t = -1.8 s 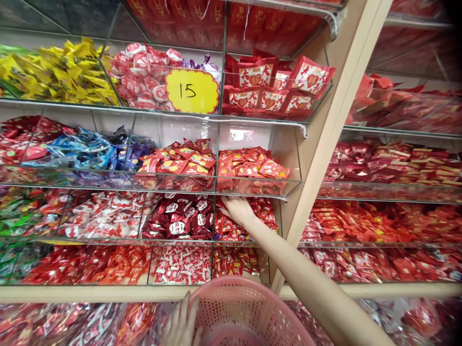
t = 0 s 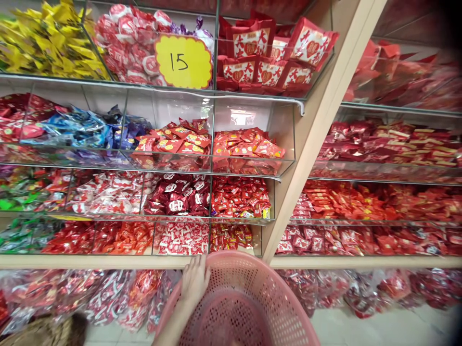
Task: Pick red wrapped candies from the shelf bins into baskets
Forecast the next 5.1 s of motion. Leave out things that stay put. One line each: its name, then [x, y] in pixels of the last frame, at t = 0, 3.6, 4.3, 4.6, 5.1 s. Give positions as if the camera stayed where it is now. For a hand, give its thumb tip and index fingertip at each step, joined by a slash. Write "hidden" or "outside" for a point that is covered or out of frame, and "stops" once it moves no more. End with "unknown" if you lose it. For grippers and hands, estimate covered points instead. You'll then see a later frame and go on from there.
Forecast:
pink plastic basket: [237, 309] [233, 301] [234, 301] [233, 301] [238, 301]
left hand: [205, 266]/[206, 254] [203, 270]/[207, 254] [203, 270]/[206, 254] [203, 270]/[206, 254] [197, 269]/[202, 257]

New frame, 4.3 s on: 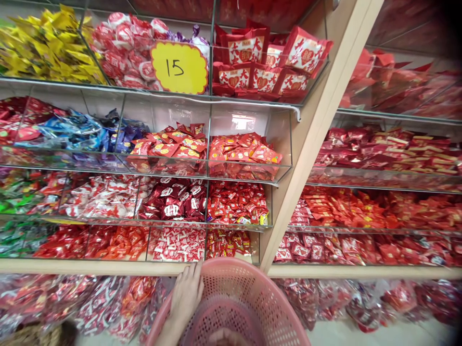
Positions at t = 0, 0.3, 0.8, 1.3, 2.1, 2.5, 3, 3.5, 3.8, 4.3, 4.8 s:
pink plastic basket: [230, 313] [229, 312] [234, 312] [228, 308] stops
left hand: [198, 278]/[202, 262] [198, 278]/[201, 261] [192, 277]/[198, 264] [184, 280]/[190, 265] stops

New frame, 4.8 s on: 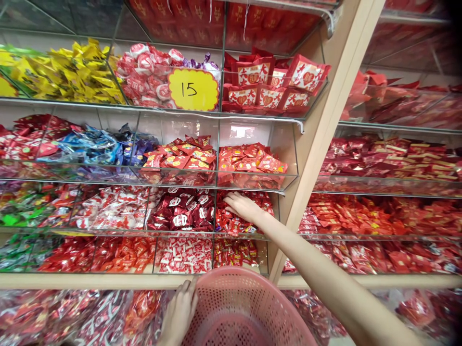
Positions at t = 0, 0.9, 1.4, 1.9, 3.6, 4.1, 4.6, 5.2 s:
pink plastic basket: [238, 319] [237, 329] [242, 337] [243, 340] [241, 335] [234, 329] [235, 314] [234, 315]
handful of red wrapped candies: hidden [245, 246] [242, 297] outside hidden hidden hidden hidden
left hand: [192, 294]/[196, 277] [193, 293]/[198, 276] [195, 293]/[199, 277] [195, 294]/[200, 276] [195, 290]/[200, 274] [204, 277]/[203, 271] [215, 275]/[212, 271] [215, 275]/[213, 272]
right hand: [227, 207]/[225, 203] [248, 235]/[238, 231] unknown

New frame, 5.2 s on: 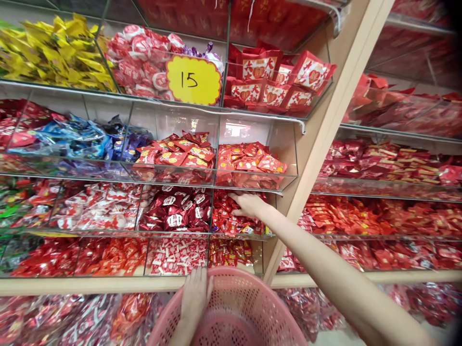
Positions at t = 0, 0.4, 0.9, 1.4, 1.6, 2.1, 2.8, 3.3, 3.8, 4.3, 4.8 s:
pink plastic basket: [228, 317] [228, 317] [229, 316] [228, 313] [228, 315] [228, 326] outside outside outside outside outside
handful of red wrapped candies: hidden hidden hidden hidden hidden [244, 240] [229, 329] outside outside outside outside
right hand: [233, 213]/[228, 195] [232, 207]/[228, 195] [233, 204]/[222, 196] [238, 196]/[224, 187] [235, 195]/[220, 186] [237, 241]/[233, 219] [227, 311]/[218, 312] outside unknown

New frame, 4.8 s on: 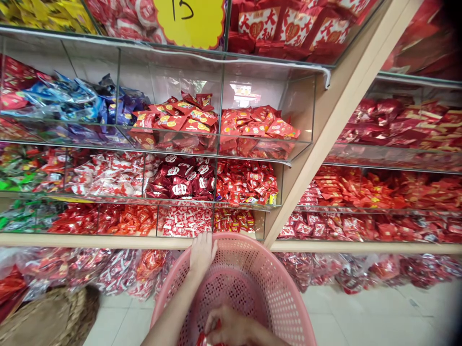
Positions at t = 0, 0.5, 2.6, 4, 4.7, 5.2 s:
pink plastic basket: [232, 296] [232, 297] [231, 289] [230, 272] stops
handful of red wrapped candies: [207, 334] [220, 296] hidden hidden hidden hidden
right hand: outside/[206, 338] [221, 281]/[217, 285] unknown

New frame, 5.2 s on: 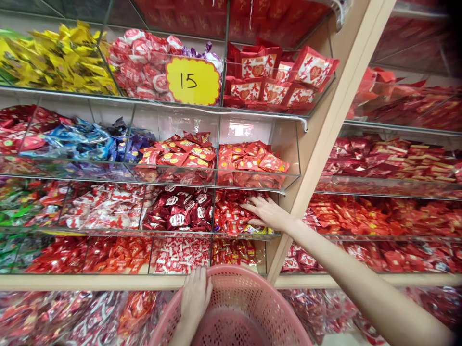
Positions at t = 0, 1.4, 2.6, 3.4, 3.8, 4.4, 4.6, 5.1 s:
pink plastic basket: [232, 317] [231, 316] [233, 342] outside stops
handful of red wrapped candies: hidden hidden [231, 328] outside outside outside outside outside
right hand: [249, 221]/[241, 205] [243, 209]/[244, 206] [231, 311]/[223, 318] outside outside unknown

